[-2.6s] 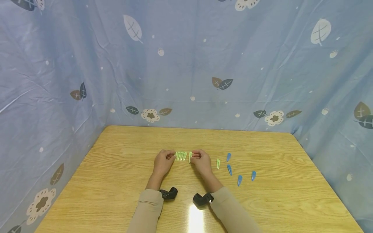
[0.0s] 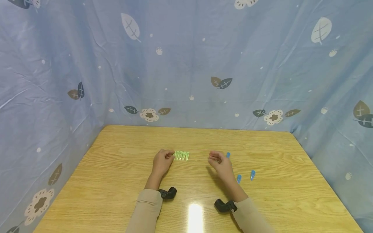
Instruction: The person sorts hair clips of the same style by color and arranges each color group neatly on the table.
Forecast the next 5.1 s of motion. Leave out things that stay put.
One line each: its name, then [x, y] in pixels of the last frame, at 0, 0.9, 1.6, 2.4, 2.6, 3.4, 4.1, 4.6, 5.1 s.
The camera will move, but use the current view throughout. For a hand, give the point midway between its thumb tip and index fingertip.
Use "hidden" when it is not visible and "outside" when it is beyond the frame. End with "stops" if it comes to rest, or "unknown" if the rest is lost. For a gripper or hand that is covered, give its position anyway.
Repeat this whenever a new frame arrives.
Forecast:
green hair clip: hidden [217, 163] [216, 163] [213, 162] [210, 162] [195, 161] [191, 156] stops
right hand: [210, 157] [221, 161] [219, 163] [214, 161] [212, 161] [197, 159] [193, 156] stops

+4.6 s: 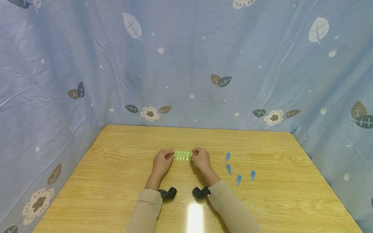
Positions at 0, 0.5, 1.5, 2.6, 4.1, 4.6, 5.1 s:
blue hair clip: [239, 181] [239, 181] [239, 181] [239, 181] [239, 179] [221, 172] [181, 162]
left hand: [175, 155] [175, 155] [195, 156] [243, 181] [241, 180] [222, 173] [182, 163]
right hand: [192, 156] [193, 156] [219, 161] [256, 174] stops

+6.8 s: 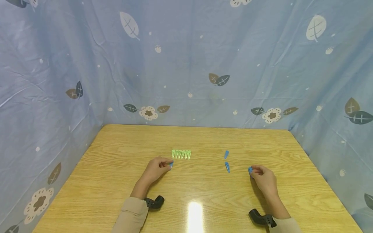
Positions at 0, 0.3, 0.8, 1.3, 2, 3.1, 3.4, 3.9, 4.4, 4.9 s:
blue hair clip: [250, 170] [248, 171] [220, 167] [191, 166] [177, 164] stops
right hand: [253, 171] [251, 169] [222, 166] [192, 166] [178, 164] [177, 163] [178, 162] [193, 162] [220, 162] [230, 164]

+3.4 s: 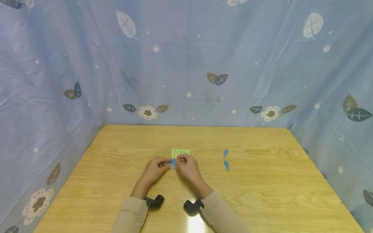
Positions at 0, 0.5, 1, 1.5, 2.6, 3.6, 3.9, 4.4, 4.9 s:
blue hair clip: [227, 166] [227, 166] [227, 166] [227, 166] [229, 162] [222, 161] [215, 161] [195, 163] [181, 164]
right hand: [177, 162] [193, 162] [220, 161] [229, 163] [231, 163] [224, 160] [217, 161] [197, 162] [182, 163]

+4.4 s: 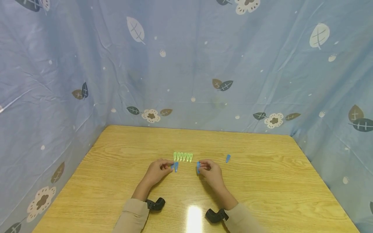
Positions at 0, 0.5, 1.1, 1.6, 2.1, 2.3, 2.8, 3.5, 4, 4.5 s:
blue hair clip: [198, 168] [184, 168] [181, 166] stops
right hand: [200, 167] [185, 168] [183, 167] [182, 167] [191, 164] [201, 161] [223, 159] [232, 158] stops

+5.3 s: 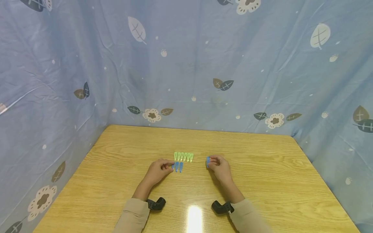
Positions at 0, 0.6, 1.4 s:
blue hair clip: [208, 162] [190, 166] [186, 166]
right hand: [210, 161] [192, 166] [188, 167]

